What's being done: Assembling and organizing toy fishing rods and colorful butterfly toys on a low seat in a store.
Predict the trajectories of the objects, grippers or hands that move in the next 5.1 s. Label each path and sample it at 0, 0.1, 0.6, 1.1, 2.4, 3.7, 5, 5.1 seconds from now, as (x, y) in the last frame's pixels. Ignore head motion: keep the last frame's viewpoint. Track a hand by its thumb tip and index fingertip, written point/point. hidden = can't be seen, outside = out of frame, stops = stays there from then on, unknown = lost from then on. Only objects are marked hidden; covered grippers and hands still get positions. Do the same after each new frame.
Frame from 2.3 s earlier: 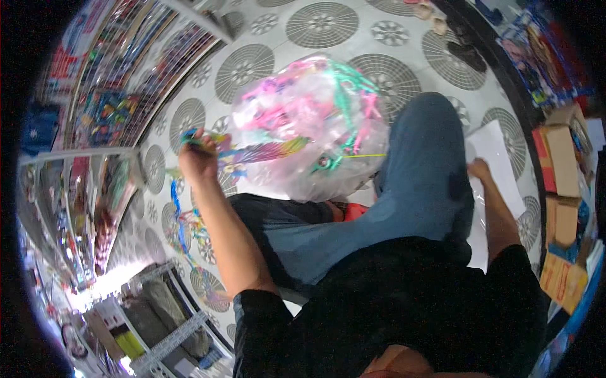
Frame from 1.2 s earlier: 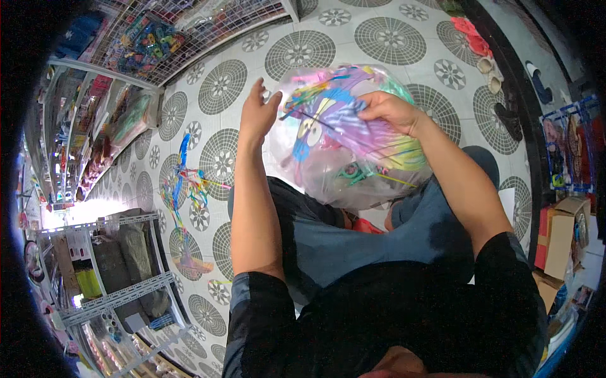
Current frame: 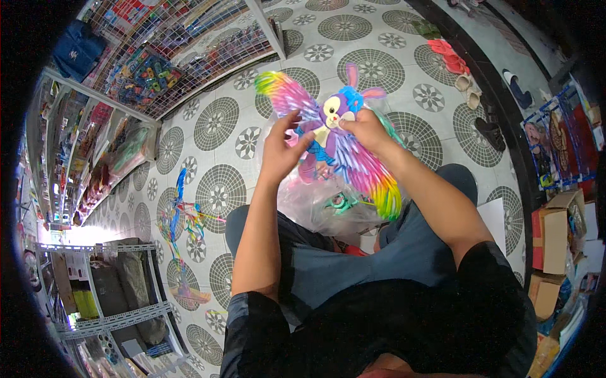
rainbow-winged bunny kite toy: (329, 135) (330, 137) (323, 133) (319, 142) (321, 142) (335, 157) (345, 147) (346, 148)
left hand: (309, 135)/(294, 110) (321, 142)/(302, 109) (309, 134)/(301, 120) (309, 131)/(302, 117) (301, 127)/(301, 125) (322, 130)/(325, 134) (308, 134)/(312, 138) (309, 135)/(312, 138)
right hand: (338, 125)/(333, 119) (339, 123)/(330, 117) (339, 125)/(329, 113) (335, 133)/(327, 127) (334, 128)/(330, 128) (325, 137)/(318, 108) (334, 125)/(334, 124) (333, 126)/(333, 126)

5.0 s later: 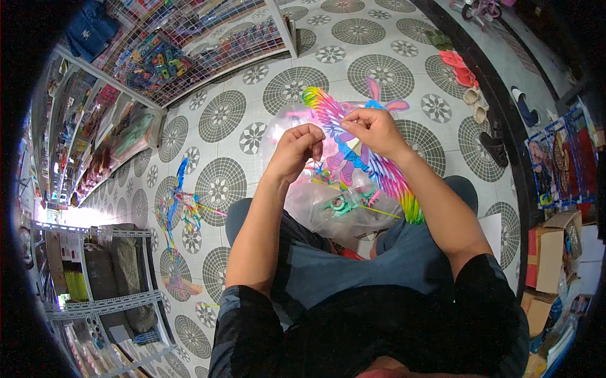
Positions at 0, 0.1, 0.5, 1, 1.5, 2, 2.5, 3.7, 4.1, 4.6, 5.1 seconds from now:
left hand: (319, 133)/(322, 137) (319, 134)/(322, 137) (319, 134)/(321, 137) (321, 126)/(333, 138) (331, 143)/(335, 143) (327, 136)/(332, 139) (319, 129)/(321, 125) (328, 137)/(316, 141) (322, 135)/(312, 140) (328, 145)/(324, 127) (331, 139)/(333, 142)
right hand: (345, 127)/(345, 126) (344, 128)/(344, 127) (340, 136)/(338, 132) (344, 138)/(348, 140) (343, 137)/(346, 138) (343, 132)/(344, 133) (331, 142)/(330, 138) (342, 135)/(341, 133) (347, 128)/(348, 128) stops

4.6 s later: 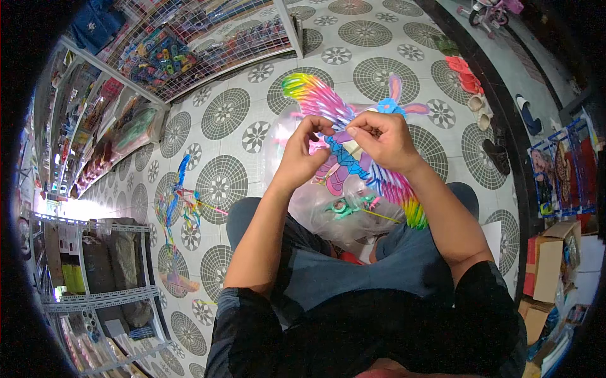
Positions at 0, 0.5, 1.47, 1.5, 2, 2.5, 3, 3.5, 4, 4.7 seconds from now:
rainbow-winged bunny kite toy: (354, 149) (357, 147) (360, 145) (361, 145) (363, 149) (365, 148) (367, 147) (377, 139) (376, 138) (367, 143)
left hand: (332, 148)/(329, 129) (336, 141)/(338, 144) (326, 137)/(331, 138) (326, 137)/(331, 138) (324, 137)/(331, 138) (339, 142)/(344, 147) (341, 147)/(342, 144) (242, 325)/(411, 312) (238, 359)/(396, 369) (336, 136)/(335, 149)
right hand: (353, 132)/(353, 132) (356, 128)/(357, 129) (361, 126)/(362, 126) (361, 127)/(361, 127) (353, 136)/(352, 133) (354, 139)/(351, 135) (357, 132)/(357, 129) (368, 122)/(370, 121) (367, 124)/(368, 122) (371, 122)/(376, 124)

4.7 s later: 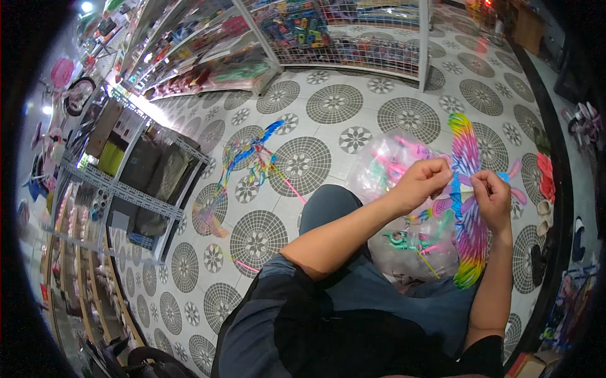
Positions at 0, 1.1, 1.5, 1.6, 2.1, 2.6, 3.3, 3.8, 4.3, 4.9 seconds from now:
left hand: (452, 176)/(445, 185) (454, 189)/(456, 195) (455, 190)/(454, 197) (454, 189)/(453, 195) (441, 185)/(446, 189) (441, 173)/(450, 189) (446, 191)/(450, 192) (444, 192)/(449, 193) (445, 190)/(450, 185) (439, 182)/(442, 179)
right hand: (475, 179)/(477, 182) (470, 185)/(470, 187) (466, 187)/(466, 189) (466, 187)/(467, 189) (462, 181)/(463, 179) (463, 188)/(464, 185) (463, 186)/(464, 184) (462, 188)/(463, 185) (455, 189)/(455, 186) (452, 192)/(456, 191)

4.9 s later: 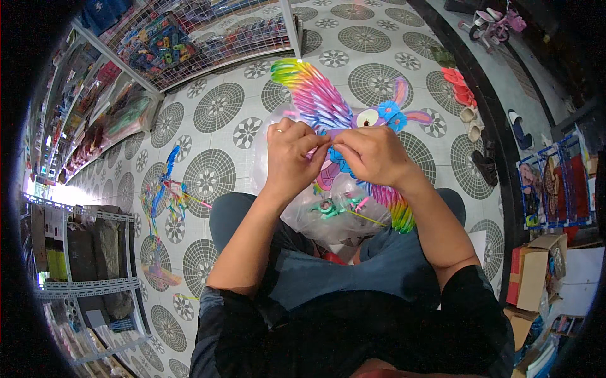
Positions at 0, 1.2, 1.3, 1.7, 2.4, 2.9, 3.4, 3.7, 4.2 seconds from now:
rainbow-winged bunny kite toy: (348, 146) (359, 141) (361, 139) (365, 136) (363, 135) (365, 139) stops
left hand: (325, 144)/(326, 139) (332, 144)/(320, 143) (333, 144)/(320, 143) (331, 141)/(319, 139) (319, 135)/(311, 133) (333, 138)/(351, 141) (340, 151)/(346, 147) (337, 152)/(344, 149) (328, 155)/(348, 135)
right hand: (342, 148)/(346, 145) (355, 136)/(355, 134) (357, 135)/(358, 133) (366, 128)/(366, 127) (369, 131)/(369, 130) (370, 131)/(370, 131) (372, 127)/(372, 127) stops

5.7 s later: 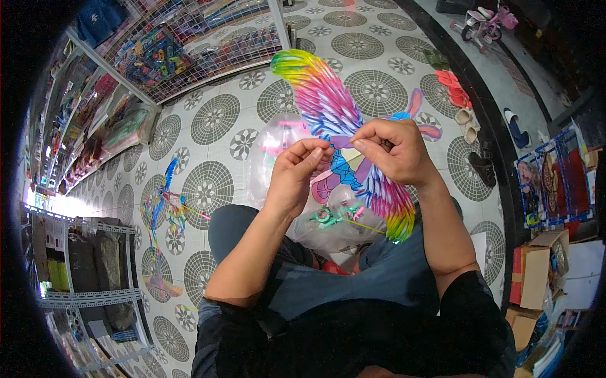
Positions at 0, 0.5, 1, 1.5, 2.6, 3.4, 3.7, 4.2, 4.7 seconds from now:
rainbow-winged bunny kite toy: (352, 157) (354, 155) (340, 162) (351, 156) (349, 157) (362, 152) stops
left hand: (311, 144)/(326, 149) (328, 166)/(335, 161) (321, 157)/(324, 151) (337, 168)/(334, 164) (323, 163)/(312, 162) (332, 166)/(315, 164) (333, 165)/(319, 163) (326, 158)/(320, 155) (331, 159)/(344, 165)
right hand: (361, 146)/(360, 143) (360, 140)/(360, 139) (335, 172)/(335, 168) (351, 159)/(354, 156) (346, 155)/(346, 152) (360, 152)/(361, 149) stops

